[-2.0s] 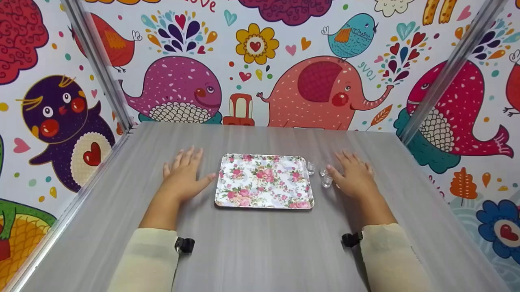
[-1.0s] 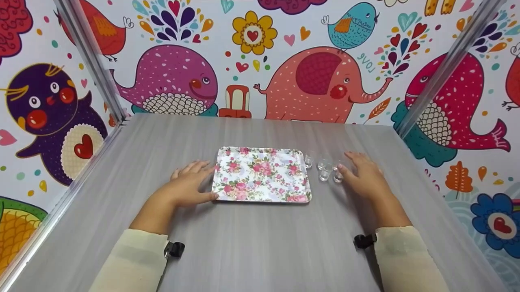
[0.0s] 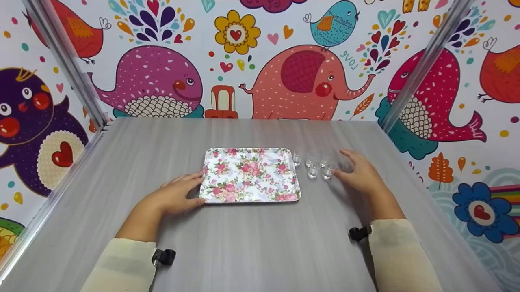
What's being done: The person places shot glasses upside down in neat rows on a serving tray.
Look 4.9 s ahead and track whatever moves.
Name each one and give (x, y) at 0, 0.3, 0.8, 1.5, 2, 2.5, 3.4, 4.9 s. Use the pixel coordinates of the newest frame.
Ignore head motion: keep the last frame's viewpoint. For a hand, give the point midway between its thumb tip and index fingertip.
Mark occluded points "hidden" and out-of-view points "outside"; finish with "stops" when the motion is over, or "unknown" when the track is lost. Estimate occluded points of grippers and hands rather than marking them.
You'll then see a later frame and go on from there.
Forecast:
clear shot glass: (341, 170) (344, 169) (346, 168) (346, 165) (337, 158) (314, 152) (263, 148) (224, 182)
right hand: (334, 164) (338, 166) (342, 174) (342, 171) (334, 163) (311, 157) (259, 158) (221, 188)

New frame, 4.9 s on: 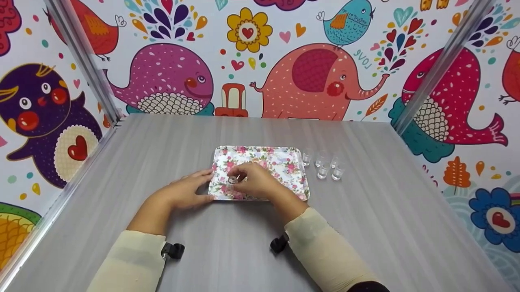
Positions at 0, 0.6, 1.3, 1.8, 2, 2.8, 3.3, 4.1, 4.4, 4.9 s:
clear shot glass: (337, 173) (337, 173) (337, 173) (337, 173) (337, 173) (337, 173) (338, 172) (338, 172) (339, 166) (320, 156)
right hand: (229, 186) (231, 184) (272, 173) (303, 168) (316, 166) (341, 162) (338, 173) (336, 177) (338, 171) (317, 163)

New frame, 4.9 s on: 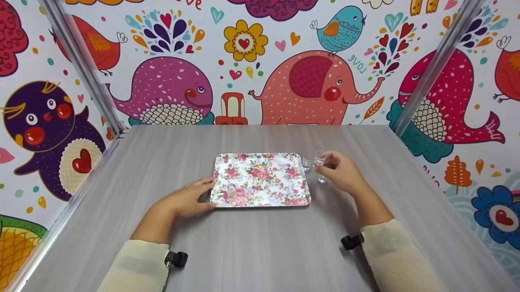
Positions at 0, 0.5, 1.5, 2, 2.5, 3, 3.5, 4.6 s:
clear shot glass: (318, 160) (280, 161) (249, 172) (252, 176) (246, 186) stops
right hand: (316, 168) (279, 171) (251, 178) (247, 182) (244, 190) (243, 191) (261, 181) (314, 165)

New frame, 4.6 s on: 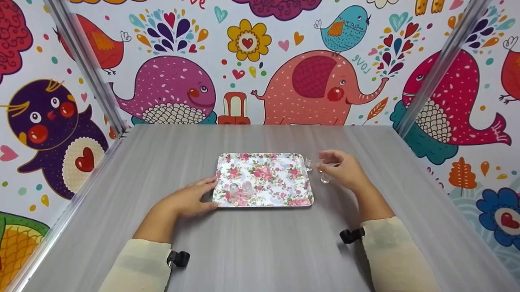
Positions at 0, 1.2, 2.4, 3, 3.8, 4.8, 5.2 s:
clear shot glass: (325, 178) (327, 175) (318, 171) (293, 171) (269, 173) (270, 171) (266, 172)
right hand: (316, 165) (323, 178) (315, 183) (289, 182) (266, 185) (268, 180) (265, 180)

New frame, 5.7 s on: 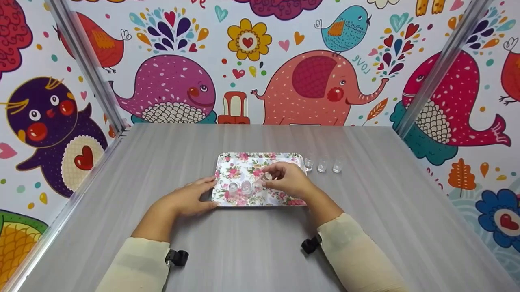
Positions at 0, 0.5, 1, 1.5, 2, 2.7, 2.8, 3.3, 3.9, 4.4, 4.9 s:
clear shot glass: (266, 177) (261, 185) stops
clear shot glass: (337, 166) (337, 166) (337, 166) (337, 166) (337, 166) (337, 166) (337, 166) (337, 166) (336, 164) (337, 159) (331, 151)
right hand: (261, 183) (257, 190) (263, 187) (292, 164) (328, 149) (338, 158) (337, 161) (335, 170) (336, 169) (337, 160) (329, 154)

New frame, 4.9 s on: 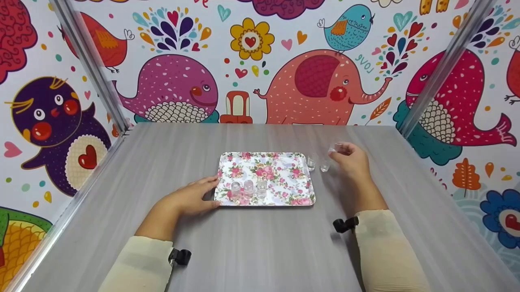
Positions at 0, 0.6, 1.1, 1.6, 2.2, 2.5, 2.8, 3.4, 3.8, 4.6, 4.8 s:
clear shot glass: (334, 150) (315, 151) (297, 153) (284, 159) (278, 161) (279, 165) (280, 169) (275, 183) stops
right hand: (332, 153) (312, 156) (295, 163) (282, 169) (280, 170) (278, 171) (276, 175) (272, 187) (272, 184) (304, 152) (315, 148)

